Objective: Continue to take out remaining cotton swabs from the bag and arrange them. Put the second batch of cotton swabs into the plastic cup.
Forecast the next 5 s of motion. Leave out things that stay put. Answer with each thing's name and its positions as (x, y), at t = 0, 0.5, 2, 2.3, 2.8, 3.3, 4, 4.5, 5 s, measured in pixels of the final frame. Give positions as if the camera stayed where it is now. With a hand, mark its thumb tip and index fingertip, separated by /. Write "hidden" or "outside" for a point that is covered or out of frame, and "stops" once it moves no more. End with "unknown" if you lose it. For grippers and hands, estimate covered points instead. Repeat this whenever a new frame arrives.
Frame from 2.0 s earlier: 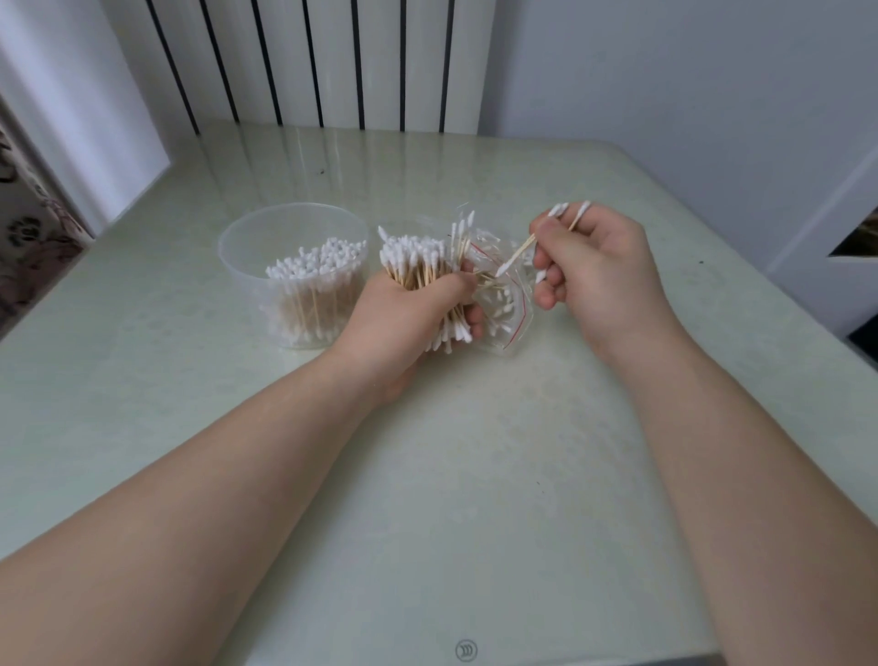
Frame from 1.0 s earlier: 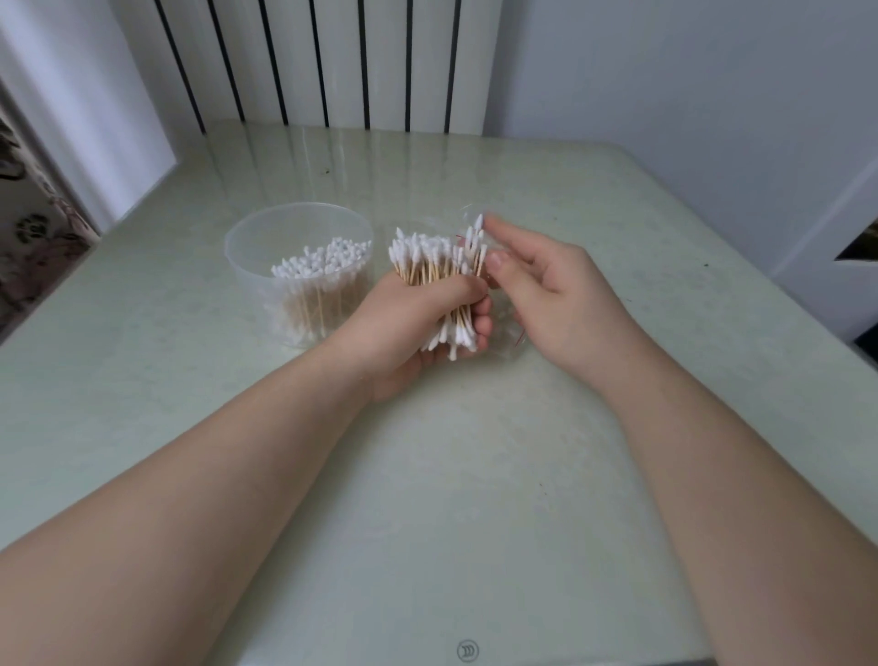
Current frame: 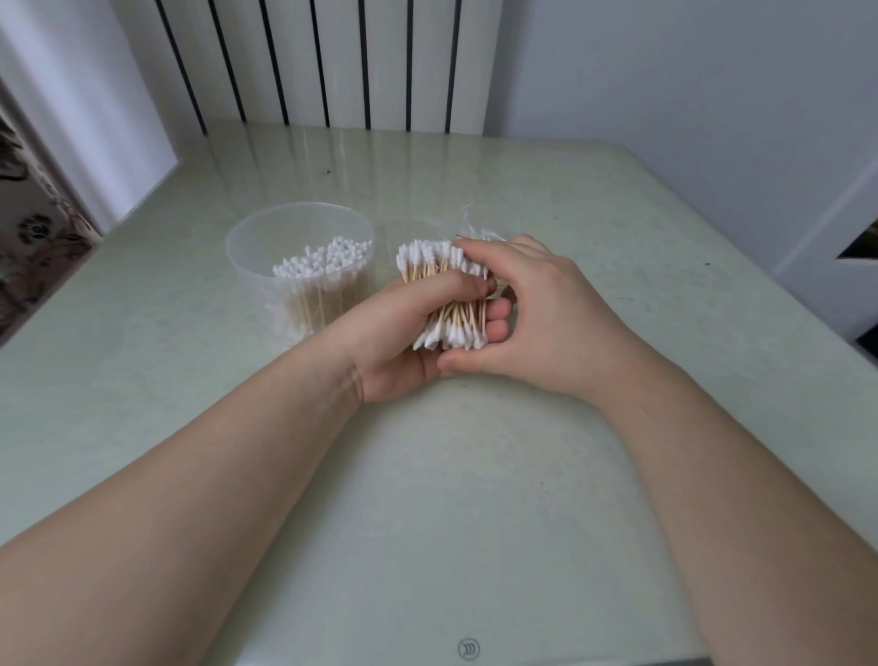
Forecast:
large bundle of cotton swabs: (444, 290) (455, 295) (479, 328) (480, 331) (486, 333) (472, 295) (475, 278) (429, 209) (367, 197)
left hand: (494, 295)/(506, 295) (507, 307)/(516, 301) (500, 357)/(516, 335) (504, 366)/(511, 328) (515, 375)/(515, 290) (427, 220)/(473, 224) (435, 208)/(476, 199) (297, 157)/(333, 119) (297, 212)/(230, 198)
right hand: (443, 362)/(450, 245) (442, 364)/(443, 231) (448, 287)/(477, 286) (454, 274)/(473, 302) (471, 280)/(485, 317) (506, 235)/(482, 271) (508, 212)/(491, 264) (463, 135)/(450, 202) (409, 148)/(391, 195)

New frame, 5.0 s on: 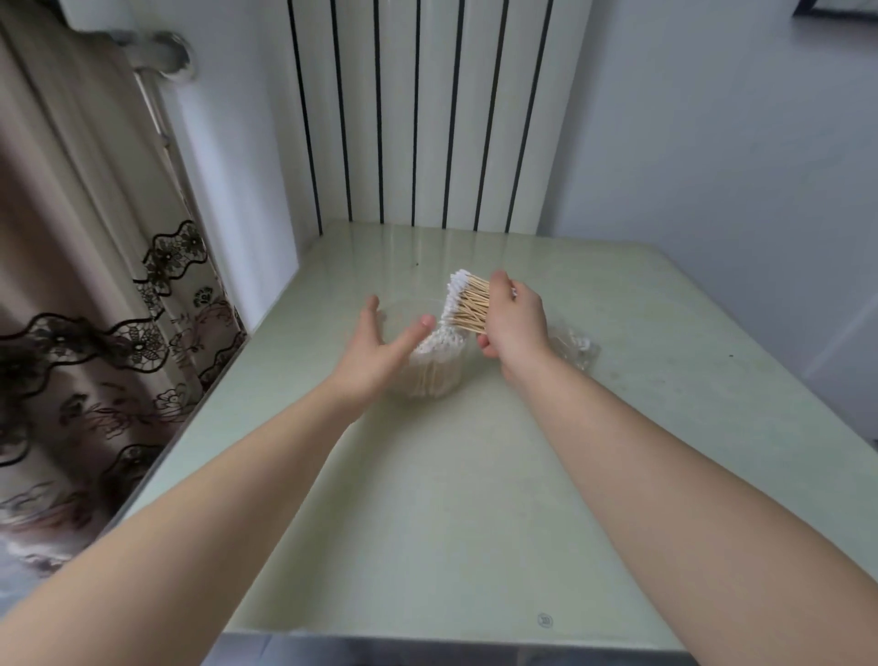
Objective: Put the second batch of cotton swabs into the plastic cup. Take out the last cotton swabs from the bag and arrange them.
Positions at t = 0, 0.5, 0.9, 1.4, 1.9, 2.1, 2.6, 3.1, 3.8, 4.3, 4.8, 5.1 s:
large bundle of cotton swabs: (471, 302) (471, 298) (452, 323) (453, 329) (457, 331) (450, 332) (427, 340) (440, 327) hidden hidden hidden hidden
clear plastic cup: (427, 356) (447, 346) (454, 347) (449, 351) (453, 350) (444, 350) (428, 354) (434, 348) (430, 357) stops
clear plastic zip bag: (572, 349) (572, 349) (572, 349) (572, 349) (572, 349) (572, 349) (572, 349) (572, 349) (572, 349) (572, 349) (554, 349) (568, 347)
left hand: (438, 317)/(375, 296) (465, 384)/(402, 261) (475, 392)/(407, 260) (473, 394)/(410, 264) (475, 392)/(412, 267) (471, 392)/(401, 270) (471, 382)/(389, 272) (457, 388)/(387, 282) (443, 380)/(407, 318) (448, 371)/(415, 322) (507, 386)/(518, 380) (530, 401)/(537, 369)
right hand: (501, 273)/(487, 302) (496, 256)/(484, 280) (472, 275)/(478, 311) (474, 286)/(492, 288) (488, 284)/(485, 263) (473, 310)/(470, 284) (434, 350)/(431, 306) (442, 337)/(460, 286) (441, 362)/(445, 324) (443, 358)/(466, 306) (548, 371)/(535, 360) (565, 382)/(551, 368)

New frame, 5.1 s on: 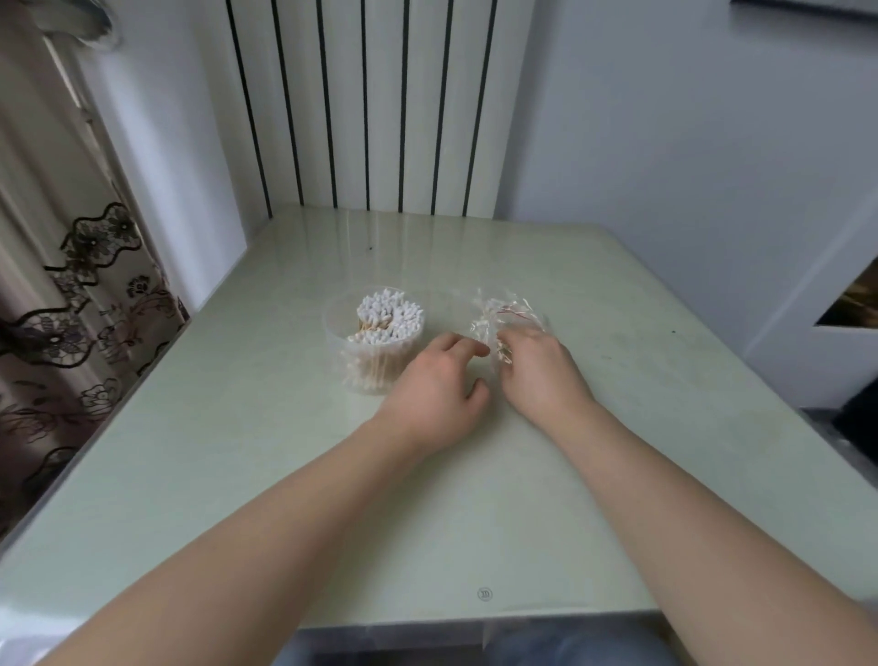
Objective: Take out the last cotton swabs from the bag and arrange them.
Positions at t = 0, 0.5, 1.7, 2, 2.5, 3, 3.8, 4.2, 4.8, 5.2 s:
clear plastic zip bag: (505, 321) (513, 320) (517, 341) (516, 343) stops
small bunch of cotton swabs: hidden hidden (549, 330) (539, 321) (510, 331) (537, 337) (522, 338) (515, 341) (500, 329) (494, 333)
left hand: (477, 380)/(484, 348) (496, 350)/(486, 332) (490, 348)/(481, 323) (484, 343)/(486, 314) (497, 307)/(516, 318) (459, 309)/(487, 314) (502, 333)/(504, 361) (498, 338)/(514, 345) (489, 328)/(509, 335) (498, 338)/(520, 344)
right hand: (514, 360)/(501, 347) (508, 357)/(500, 358) (548, 326)/(537, 318) (549, 316)/(540, 308) (514, 331)/(509, 330) (531, 328)/(532, 326) (532, 320)/(532, 310) (524, 323)/(520, 314) (528, 319)/(529, 297) (506, 331)/(515, 309)

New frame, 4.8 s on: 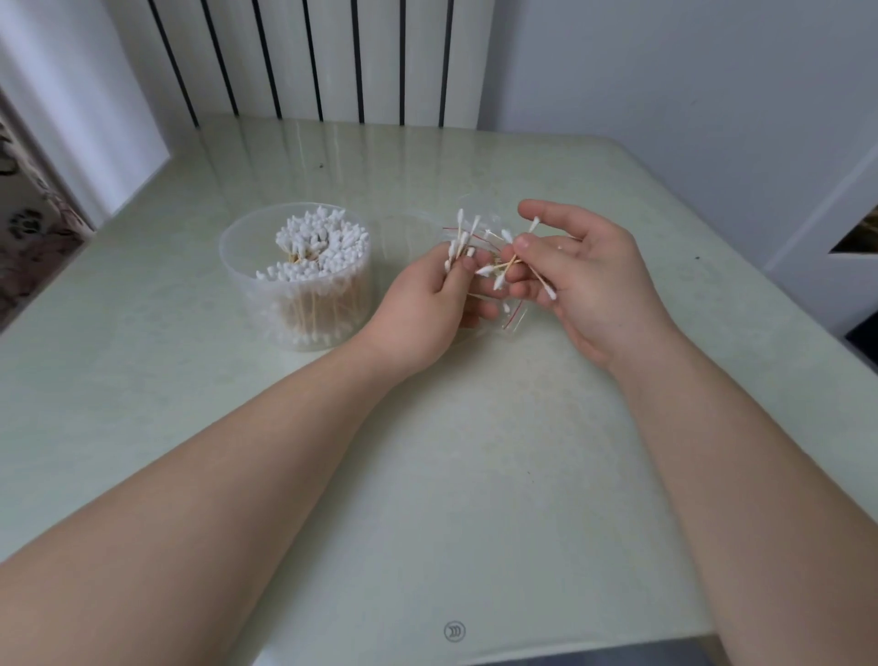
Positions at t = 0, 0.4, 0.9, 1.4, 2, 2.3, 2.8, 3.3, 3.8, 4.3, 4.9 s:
clear plastic zip bag: (497, 282) (497, 282) (497, 282) (497, 282) (497, 282) (497, 282) (497, 282) (497, 282) (497, 282) (497, 282) (491, 262)
small bunch of cotton swabs: (480, 258) (471, 263) (469, 266) (459, 243) (451, 237) (433, 234) (446, 243) (461, 276) (469, 288) (437, 253) (417, 250)
left hand: (464, 257)/(492, 266) (478, 270)/(507, 277) (470, 279)/(486, 303) (458, 247)/(481, 265) (455, 242)/(474, 258) (442, 242)/(456, 244) (471, 237)/(481, 266) (481, 261)/(493, 270) (488, 273)/(496, 294) (467, 253)/(469, 257) (445, 245)/(451, 250)
right hand: (518, 241)/(520, 210) (488, 259)/(500, 226) (501, 277)/(494, 242) (541, 241)/(529, 203) (485, 306)/(472, 295) (480, 343)/(478, 344) (493, 260)/(495, 266) (453, 345)/(467, 207) (454, 339)/(450, 240) (464, 330)/(466, 222) (487, 307)/(476, 259)

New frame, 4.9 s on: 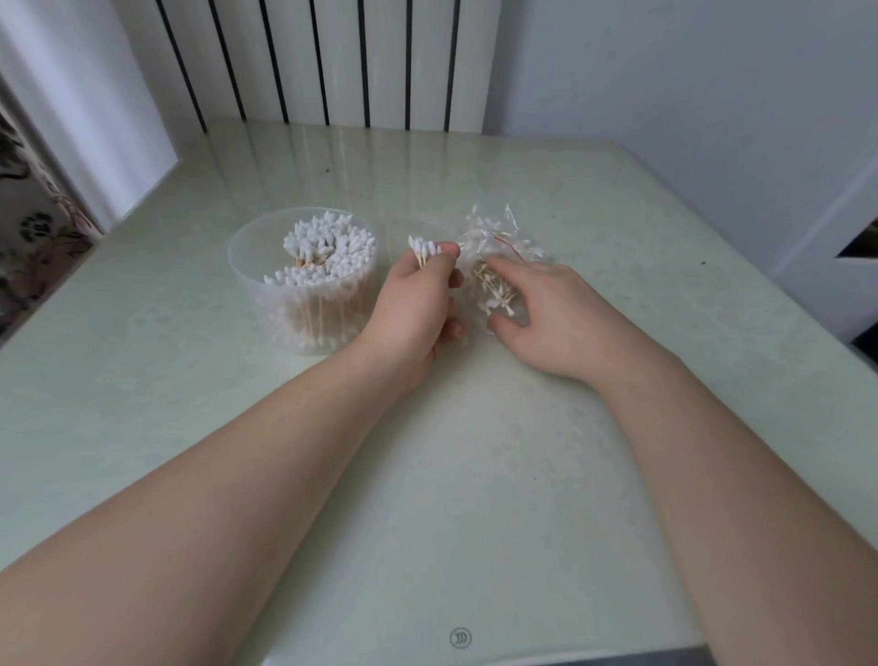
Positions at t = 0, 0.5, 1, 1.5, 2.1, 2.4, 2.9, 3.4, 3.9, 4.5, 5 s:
clear plastic zip bag: (498, 268) (495, 261) (492, 270) (494, 274) (494, 274) (494, 274) (500, 274) (505, 290) (517, 289) (525, 250) (514, 276)
small bunch of cotton swabs: (424, 255) (430, 260) (426, 260) (467, 271) (453, 256) (450, 261) (424, 250) (432, 256) stops
left hand: (452, 250)/(458, 256) (456, 263)/(466, 260) (456, 257)/(463, 263) (484, 275)/(502, 298) (478, 248)/(477, 278) (484, 248)/(492, 273) (444, 242)/(456, 260) (454, 255)/(469, 263) (463, 260)/(478, 270) (459, 261)/(478, 270) (454, 259)/(471, 260)
right hand: (493, 312)/(482, 264) (503, 288)/(498, 294) (527, 231)/(517, 240) (496, 257)/(493, 246) (505, 251)/(497, 225) (486, 272)/(494, 255) (512, 290)/(504, 269) (564, 254)/(542, 229) (542, 230)/(536, 223) (604, 192)/(590, 190) (564, 260)/(550, 260)

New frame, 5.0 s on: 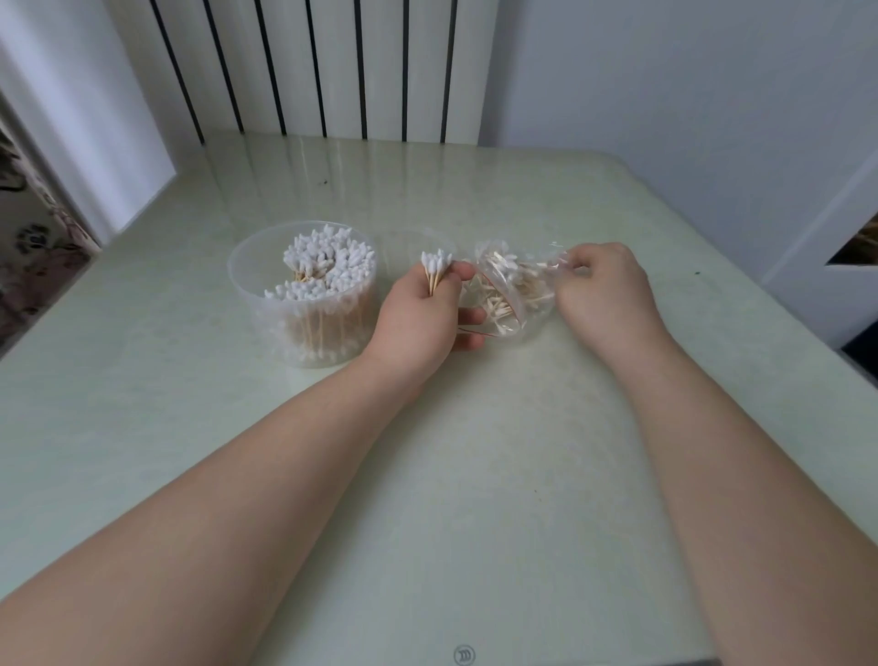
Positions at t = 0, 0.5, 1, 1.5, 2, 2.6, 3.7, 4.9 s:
clear plastic zip bag: (513, 288) (522, 257) (521, 280) (527, 276) (516, 285) (509, 264) (505, 253) (504, 265)
left hand: (453, 272)/(469, 272) (461, 271)/(477, 278) (455, 272)/(470, 252) (455, 276)/(473, 265) (453, 276)/(470, 261) (452, 275)/(470, 269) (449, 276)/(465, 276) (454, 277)/(475, 277)
right hand: (562, 271)/(548, 271) (611, 202)/(597, 203) (564, 214)/(553, 225) (578, 220)/(564, 215) (542, 253)/(574, 220) (534, 287)/(514, 278) (502, 282)/(499, 282) (536, 252)/(541, 249)

